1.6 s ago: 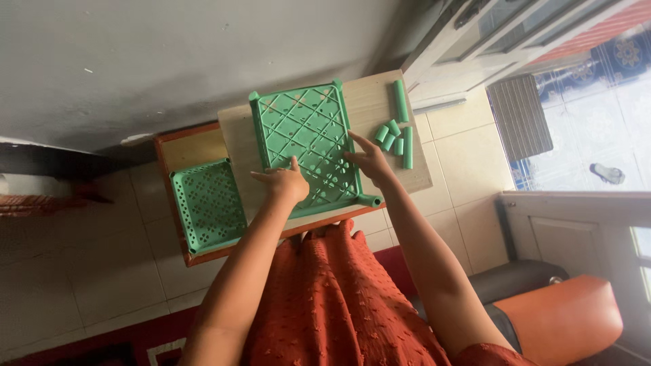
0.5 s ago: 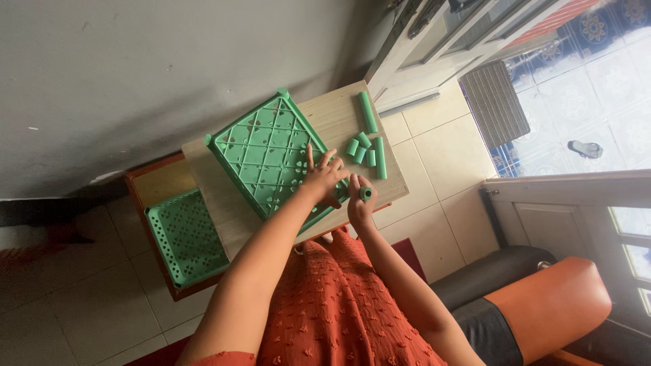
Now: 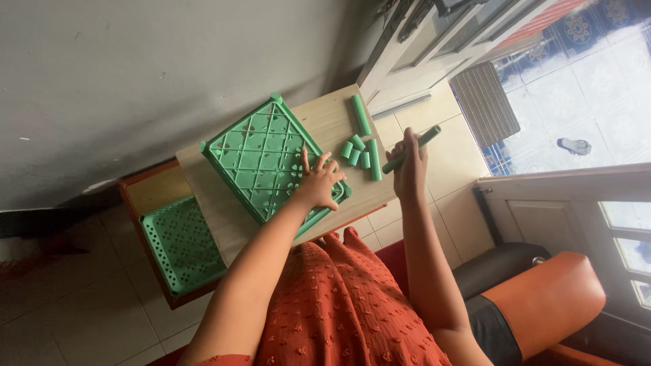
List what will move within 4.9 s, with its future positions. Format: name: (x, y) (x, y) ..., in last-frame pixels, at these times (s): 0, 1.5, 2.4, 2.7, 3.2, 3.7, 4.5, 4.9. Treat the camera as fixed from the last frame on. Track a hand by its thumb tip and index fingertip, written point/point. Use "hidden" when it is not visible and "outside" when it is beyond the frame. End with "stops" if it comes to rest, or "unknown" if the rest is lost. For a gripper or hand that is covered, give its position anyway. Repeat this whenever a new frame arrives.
green perforated plastic tray: (269, 163) (256, 163) (241, 196) (240, 205) (241, 209) stops
long green plastic tube: (411, 149) (381, 166) stops
long green plastic tube: (275, 257) (275, 257) (318, 233) (330, 219) (335, 223) (339, 224) (341, 225) (382, 183)
left hand: (335, 208)/(343, 179) (339, 195)/(337, 169) (306, 155)/(283, 136) (303, 228)/(318, 196) (320, 221)/(321, 208) (325, 216)/(325, 208) (328, 220)/(324, 208) (323, 226)/(325, 207)
right hand: (412, 135)/(408, 143) (387, 177)/(389, 174) (306, 236)/(311, 224) (320, 223)/(321, 217) (320, 211)/(322, 220) (328, 211)/(329, 222) (330, 210)/(329, 220) (387, 164)/(380, 180)

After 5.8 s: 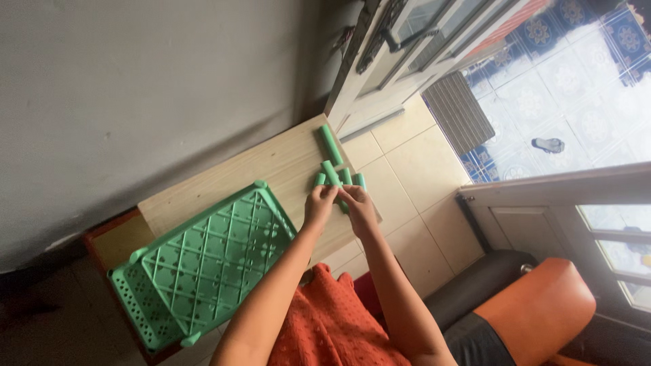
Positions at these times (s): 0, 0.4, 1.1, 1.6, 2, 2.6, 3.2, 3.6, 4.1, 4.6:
green perforated plastic tray: (212, 260) (212, 260) (212, 260) (212, 260) (212, 260) (212, 260) (232, 258) (213, 261) (208, 254) (218, 249)
green plastic tray with four legs: hidden hidden hidden hidden hidden hidden hidden (237, 286) (239, 306) (266, 307)
long green plastic tube: (336, 185) (314, 147) (321, 142) (325, 148) stops
left hand: (336, 187)/(333, 189) (314, 145)/(309, 149) (322, 139)/(311, 142) (313, 130)/(303, 131) (326, 174)/(318, 171) (328, 212)/(330, 208) (286, 260)/(264, 240) (287, 290)/(291, 261) (269, 288)/(274, 264) (245, 298)/(236, 274)
right hand: (342, 190)/(341, 186) (344, 152)/(344, 146) (340, 139)/(343, 132) (357, 206)/(371, 187) (358, 204)/(367, 183) (355, 212)/(365, 196) (304, 229)/(299, 238) (298, 239)/(292, 236) (292, 274)/(289, 260) (265, 301)/(267, 288)

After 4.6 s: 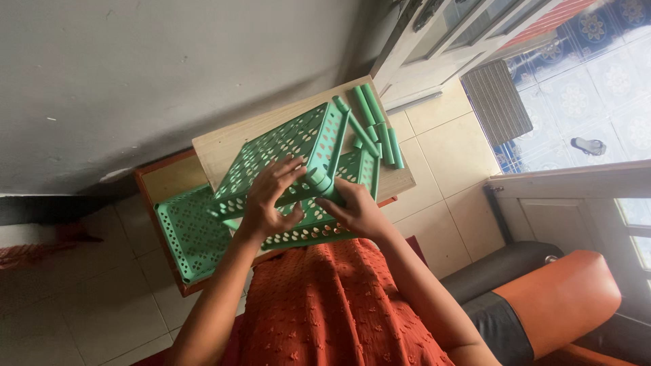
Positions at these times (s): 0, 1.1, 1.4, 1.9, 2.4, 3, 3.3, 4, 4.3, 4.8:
green perforated plastic tray: (280, 158) (288, 142) (292, 140) (278, 153) (272, 154) (270, 156) stops
green plastic tray with four legs: (320, 208) (341, 190) (342, 189) (337, 183) (322, 195) (321, 191) (319, 189) (318, 205) (315, 213) (309, 235)
left hand: (302, 200)/(301, 172) (277, 156)/(280, 171) (267, 153)/(271, 168) (260, 160)/(262, 156) (292, 143)/(296, 92) (294, 110)/(300, 97) (295, 113)/(301, 98) (304, 124)/(311, 116) (318, 133)/(326, 125) (295, 126)/(316, 118)
right hand: (320, 203)/(322, 195) (283, 205)/(290, 188) (276, 211)/(286, 197) (275, 220)/(269, 199) (325, 126)/(330, 106) (302, 112)/(311, 108) (301, 115)/(309, 105) (312, 114)/(311, 132) (317, 130)/(324, 146) (325, 164)/(331, 161)

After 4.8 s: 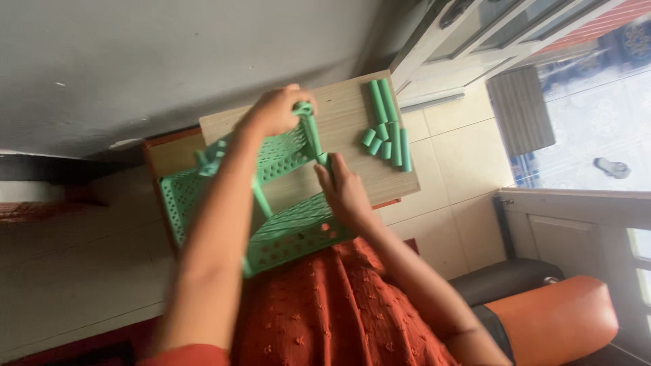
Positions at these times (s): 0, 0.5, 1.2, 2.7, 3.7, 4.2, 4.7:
green perforated plastic tray: (267, 153) (258, 152) (285, 149) (274, 174) (267, 175) (283, 169) (314, 158)
green plastic tray with four legs: (300, 234) (297, 218) (305, 220) (329, 217) (322, 221) (320, 225) (337, 223)
left hand: (295, 120)/(319, 114) (304, 136)/(325, 132) (253, 167)/(243, 137) (362, 124)/(346, 141) (351, 119)/(336, 133) (363, 116)/(340, 133) (356, 111)/(341, 124)
right hand: (323, 163)/(330, 160) (334, 168)/(330, 164) (347, 151)/(358, 151) (340, 156)/(347, 159) (349, 163)/(345, 173) (357, 165)/(350, 167) (376, 148)/(377, 156)

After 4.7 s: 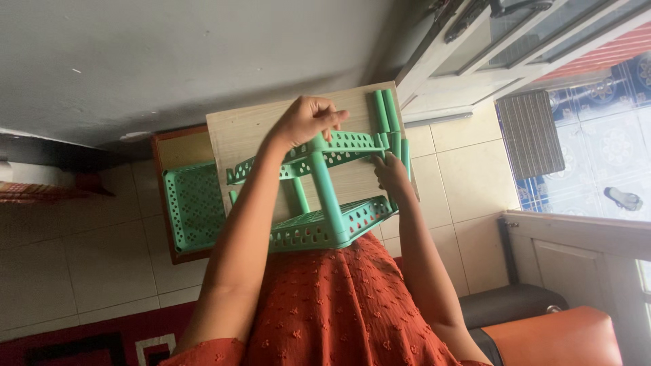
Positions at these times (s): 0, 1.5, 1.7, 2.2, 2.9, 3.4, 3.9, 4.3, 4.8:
green perforated plastic tray: (305, 158) (276, 165) (266, 151) (259, 149) (248, 127) (264, 101) (310, 100) (327, 80) (301, 24)
green plastic tray with four legs: (325, 226) (306, 230) (302, 234) (309, 227) (315, 220) stops
left hand: (348, 115)/(334, 127) (359, 134)/(344, 148) (345, 118)/(329, 134) (341, 136)/(322, 121) (278, 103)/(311, 79) (310, 82)/(345, 60) (314, 129)/(289, 52) (258, 89)/(250, 51) (218, 40)/(210, 25)
right hand: (373, 155)/(374, 164) (329, 160)/(340, 174) (333, 169)/(340, 152) (343, 171)/(344, 163) (341, 157)/(346, 153) (329, 146)/(354, 113) (358, 105)/(361, 102) (378, 83)/(374, 64) (375, 59)/(384, 30)

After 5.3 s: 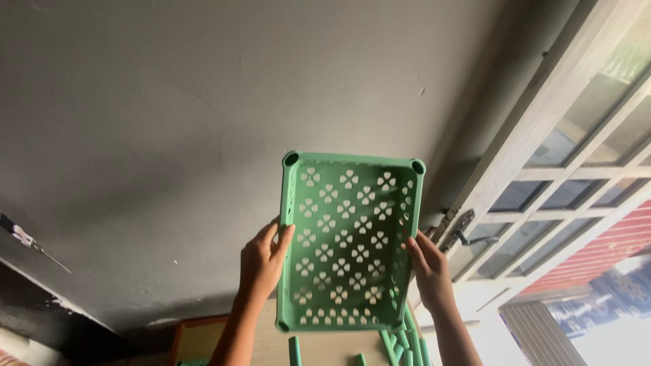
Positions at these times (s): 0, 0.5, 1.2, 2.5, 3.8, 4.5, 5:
green perforated plastic tray: (346, 244) (336, 283) (298, 349) outside outside outside outside
left hand: (291, 229)/(288, 225) (266, 260)/(274, 256) (232, 336)/(235, 322) outside outside outside outside
right hand: (411, 242)/(405, 228) (407, 274)/(402, 256) (364, 321)/(360, 316) outside outside outside/(217, 356) outside

